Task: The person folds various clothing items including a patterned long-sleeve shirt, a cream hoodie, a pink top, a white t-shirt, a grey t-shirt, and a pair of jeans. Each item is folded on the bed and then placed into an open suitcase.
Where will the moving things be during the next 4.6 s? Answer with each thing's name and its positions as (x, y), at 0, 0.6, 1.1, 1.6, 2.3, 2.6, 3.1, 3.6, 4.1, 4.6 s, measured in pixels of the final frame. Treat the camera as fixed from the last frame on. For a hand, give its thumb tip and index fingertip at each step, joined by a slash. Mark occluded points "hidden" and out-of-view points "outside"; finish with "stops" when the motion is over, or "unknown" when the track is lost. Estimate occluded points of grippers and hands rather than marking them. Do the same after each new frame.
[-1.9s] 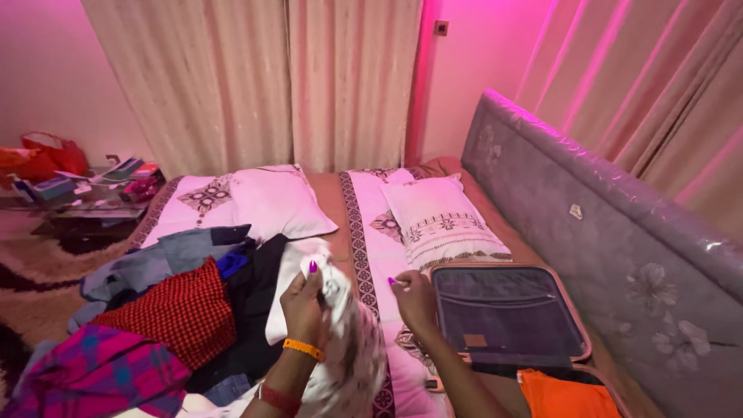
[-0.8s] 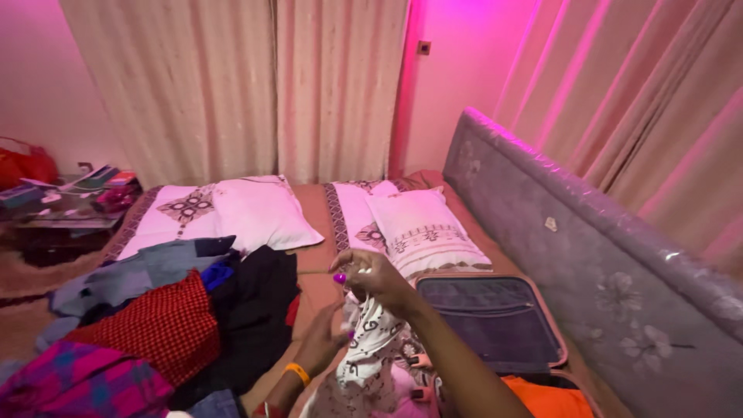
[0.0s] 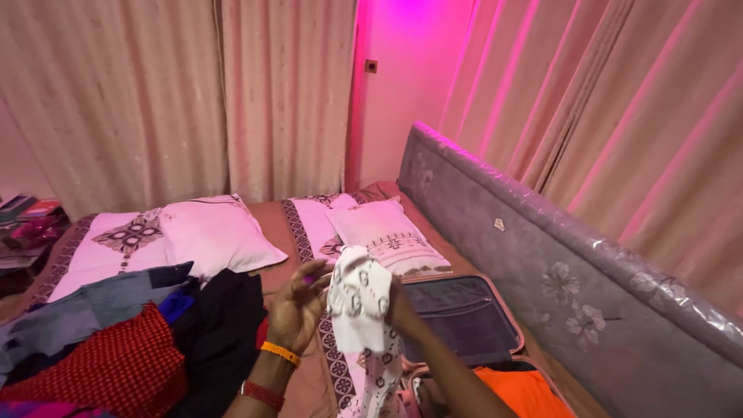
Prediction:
white G-patterned long-sleeve shirt: (367, 331) (356, 359) (337, 382) (321, 364) (321, 363) (317, 368) (324, 394) (323, 413) (308, 415) (317, 414)
left hand: (308, 279)/(329, 264) (317, 329)/(322, 329) (301, 367)/(300, 352) (245, 329)/(257, 324) (254, 325)/(246, 323) (238, 313)/(242, 307) (233, 327)/(238, 320) (197, 331)/(201, 322) (231, 359)/(226, 357) (253, 327)/(243, 321)
right hand: (357, 296)/(355, 278) (411, 264)/(418, 261) (324, 318)/(325, 313) (375, 267)/(372, 269) (389, 255)/(393, 253) (403, 254)/(403, 254) (421, 273)/(425, 270) (427, 267)/(425, 271) (368, 334)/(376, 336) (363, 314)/(369, 311)

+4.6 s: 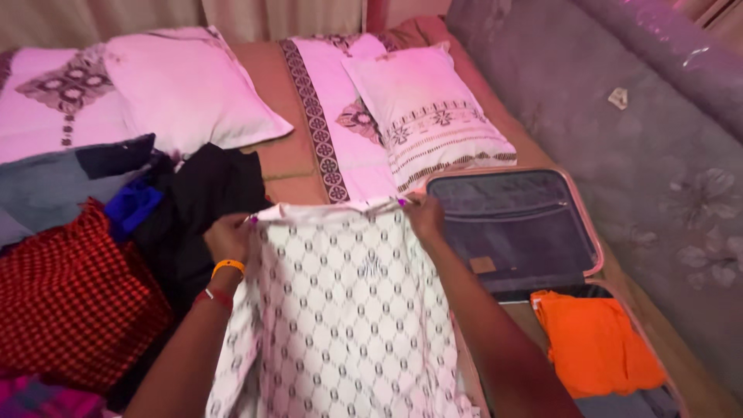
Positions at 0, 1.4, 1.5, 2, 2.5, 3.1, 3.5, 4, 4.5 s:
white G-patterned long-sleeve shirt: (342, 325) (335, 338) (343, 341) (378, 337) (436, 334) (396, 338) (337, 342) (333, 347) (333, 347)
left hand: (251, 223)/(238, 213) (421, 343)/(434, 344) (441, 334)/(450, 331) (486, 329)/(502, 338) (504, 315)/(488, 312) (443, 319)/(446, 302) (370, 404)/(362, 398) (394, 389)/(380, 361) (346, 371)/(349, 356)
right hand: (400, 206)/(408, 201) (445, 341)/(444, 338) (464, 321)/(458, 320) (568, 322)/(543, 312) (647, 356)/(619, 344) outside/(473, 417) (374, 350)/(384, 329) (384, 326)/(394, 294) (381, 346)/(386, 322)

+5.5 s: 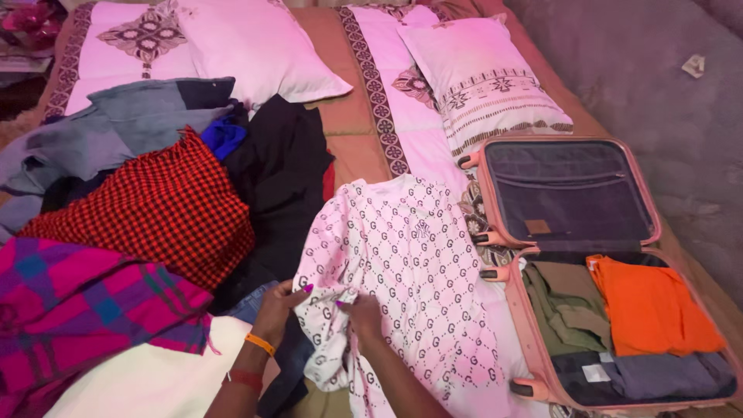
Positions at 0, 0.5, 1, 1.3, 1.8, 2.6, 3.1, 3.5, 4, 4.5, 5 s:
white G-patterned long-sleeve shirt: (395, 290) (404, 278) (400, 292) (401, 291) (407, 287) (395, 302) stops
left hand: (307, 290)/(314, 285) (330, 312)/(315, 305) (442, 362)/(426, 358) (357, 273)/(370, 285) (345, 229)/(338, 231) (402, 212)/(388, 191) (393, 212)/(379, 192) (396, 232)/(380, 214) (412, 297)/(398, 274) (423, 390)/(430, 361) outside/(412, 387)
right hand: (341, 302)/(351, 298) (327, 245)/(329, 244) (411, 239)/(412, 242) (432, 280)/(428, 281) (416, 327)/(417, 325) (402, 210)/(410, 188) (394, 210)/(398, 191) (401, 226)/(403, 206) (417, 293)/(420, 267) (441, 371)/(433, 336) (482, 414)/(458, 385)

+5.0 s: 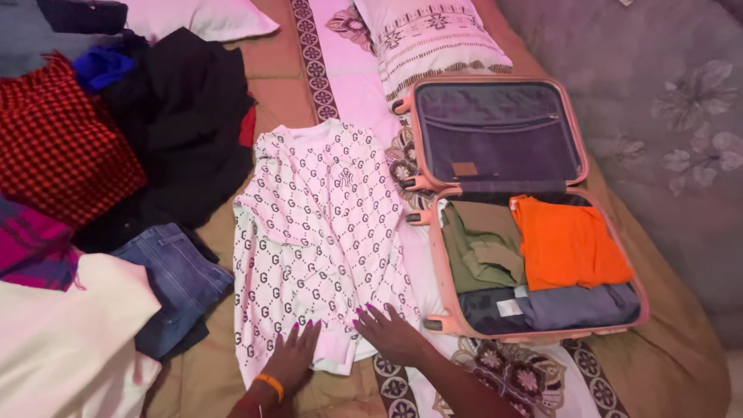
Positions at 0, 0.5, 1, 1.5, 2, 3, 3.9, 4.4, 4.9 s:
white G-patterned long-sleeve shirt: (323, 246) (328, 221) (320, 189) (320, 189) (319, 205) (321, 177) (316, 187) (290, 180) (275, 184)
left hand: (311, 370)/(317, 325) (293, 241)/(290, 231) (323, 214)/(316, 192) (295, 217)/(273, 191) (285, 276)/(283, 245) (308, 175)/(303, 149) (317, 175)/(315, 165) (240, 178)/(264, 175) (277, 187)/(258, 167)
right hand: (379, 345)/(357, 321) (388, 226)/(375, 220) (328, 214)/(328, 189) (349, 207)/(356, 180) (385, 252)/(374, 237) (350, 159)/(347, 138) (376, 170)/(389, 160) (296, 171)/(295, 173) (285, 183)/(288, 157)

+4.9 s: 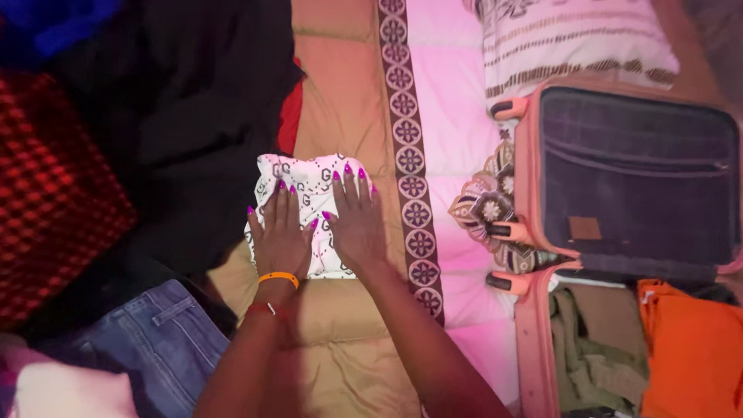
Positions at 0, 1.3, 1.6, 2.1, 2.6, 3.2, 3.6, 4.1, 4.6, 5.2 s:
white G-patterned long-sleeve shirt: (313, 215) (358, 250) (523, 304) (634, 367) (599, 352) stops
cream hoodie with black lettering: (72, 392) (72, 392) (72, 392) (72, 392) (72, 392) (72, 392) (72, 392) (72, 392) (72, 392) outside
left hand: (315, 220)/(292, 186) (333, 276)/(326, 268) (510, 335)/(478, 325) (630, 395)/(580, 352) (623, 361)/(621, 324) (601, 370)/(592, 335) (566, 376)/(584, 322) (396, 342)/(374, 294) outside outside
right hand: (327, 217)/(338, 178) (402, 255)/(417, 246) (565, 296)/(587, 281) (673, 372)/(686, 345) (638, 371)/(662, 340) (618, 372)/(638, 341) (608, 354)/(622, 324) (477, 350)/(489, 299) outside/(169, 368) outside/(9, 385)

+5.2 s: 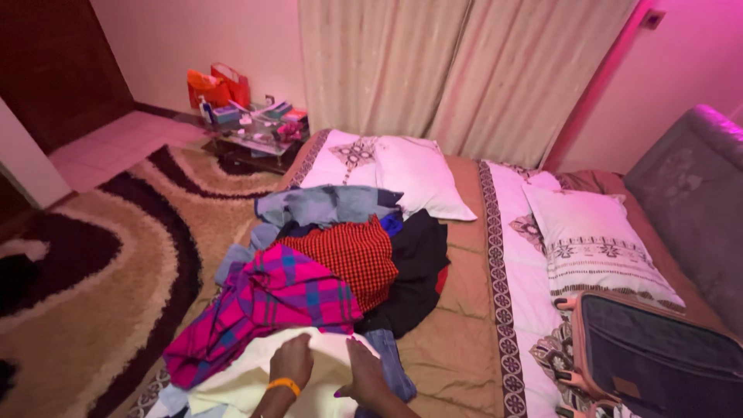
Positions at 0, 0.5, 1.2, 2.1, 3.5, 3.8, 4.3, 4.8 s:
cream hoodie with black lettering: (279, 377) (347, 305) (524, 316) (515, 326) (517, 312) (523, 288) (520, 300) (529, 317)
left hand: (306, 347)/(309, 340) (363, 232)/(371, 216) (524, 312)/(541, 274) (579, 265)/(581, 251) (521, 252)/(515, 253) (535, 202)/(514, 202) (503, 178)/(485, 177) (493, 201)/(483, 192)
right hand: (333, 395)/(348, 336) (375, 309)/(375, 304) (619, 203)/(620, 208) (590, 400)/(600, 350) (624, 298)/(621, 296) (738, 240)/outside outside outside

